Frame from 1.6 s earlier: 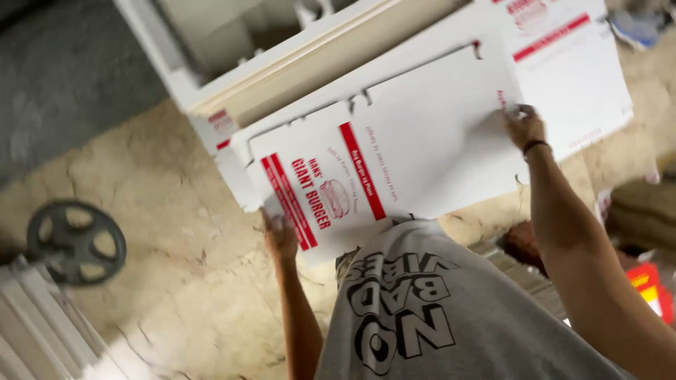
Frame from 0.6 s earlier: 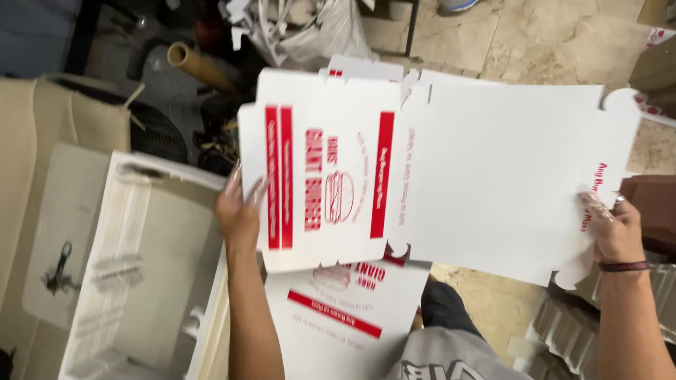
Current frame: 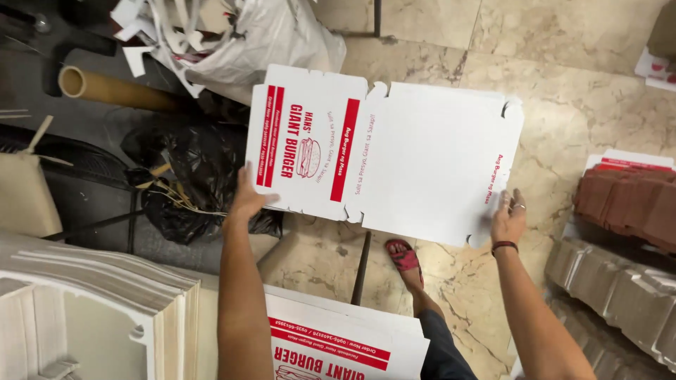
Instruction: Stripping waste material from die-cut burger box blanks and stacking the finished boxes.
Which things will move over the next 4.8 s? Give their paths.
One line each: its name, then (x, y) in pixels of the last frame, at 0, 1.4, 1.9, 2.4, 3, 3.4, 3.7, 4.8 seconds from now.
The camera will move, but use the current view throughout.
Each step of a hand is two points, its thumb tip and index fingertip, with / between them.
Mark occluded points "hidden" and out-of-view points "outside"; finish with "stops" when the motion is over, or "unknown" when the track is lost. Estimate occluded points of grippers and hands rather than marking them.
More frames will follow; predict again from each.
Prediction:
white die-cut burger box blank with red print: (382, 156) (370, 165) stops
white printed burger box sheet with waste border: (338, 346) outside outside outside outside outside outside outside
left hand: (274, 198)/(246, 161) outside outside outside outside outside outside outside
right hand: (503, 190)/(515, 188) (387, 345)/(388, 323) (394, 326)/(395, 305) (404, 278)/(403, 262) (382, 334)/(390, 311) (387, 325)/(394, 303) (387, 336)/(383, 308) outside/(369, 354)

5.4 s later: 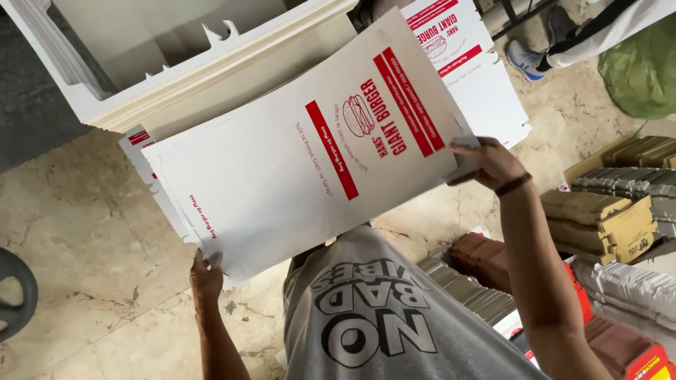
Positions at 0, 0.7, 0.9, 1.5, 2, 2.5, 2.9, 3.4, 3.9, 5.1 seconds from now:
white printed burger box sheet with waste border: (312, 156) (296, 174) (297, 160) (307, 159) (304, 172) (304, 160) (311, 156) (311, 147) (314, 140) (305, 157)
left hand: (223, 254)/(204, 248) (316, 199)/(278, 184) (407, 157)/(380, 122) (411, 152)/(384, 111) (349, 96)/(333, 57) (380, 127)/(372, 84) (367, 131)/(354, 87) (366, 135)/(357, 90) (392, 165)/(384, 146) (324, 220)/(356, 201)
right hand: (454, 150)/(451, 141) (431, 178)/(426, 175) (426, 161)/(424, 160) (426, 155)/(427, 171) (387, 72)/(396, 95) (371, 75)/(390, 84) (351, 58)/(361, 54) (363, 59)/(353, 38) (383, 29)/(383, 35) (345, 219)/(348, 227)

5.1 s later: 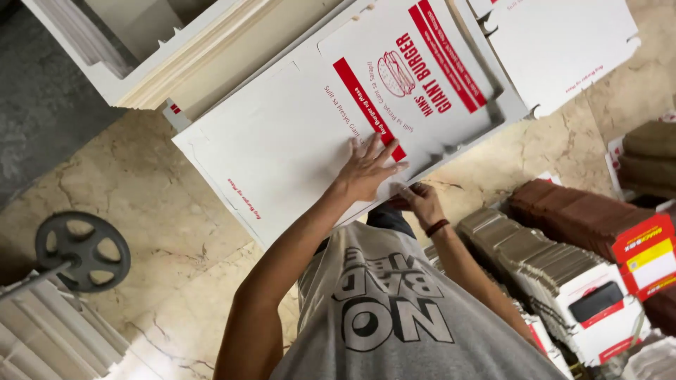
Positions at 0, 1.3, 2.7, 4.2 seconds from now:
left hand: (369, 187)/(404, 164) (363, 176)/(401, 153) (363, 180)/(395, 151) (360, 183)/(384, 157)

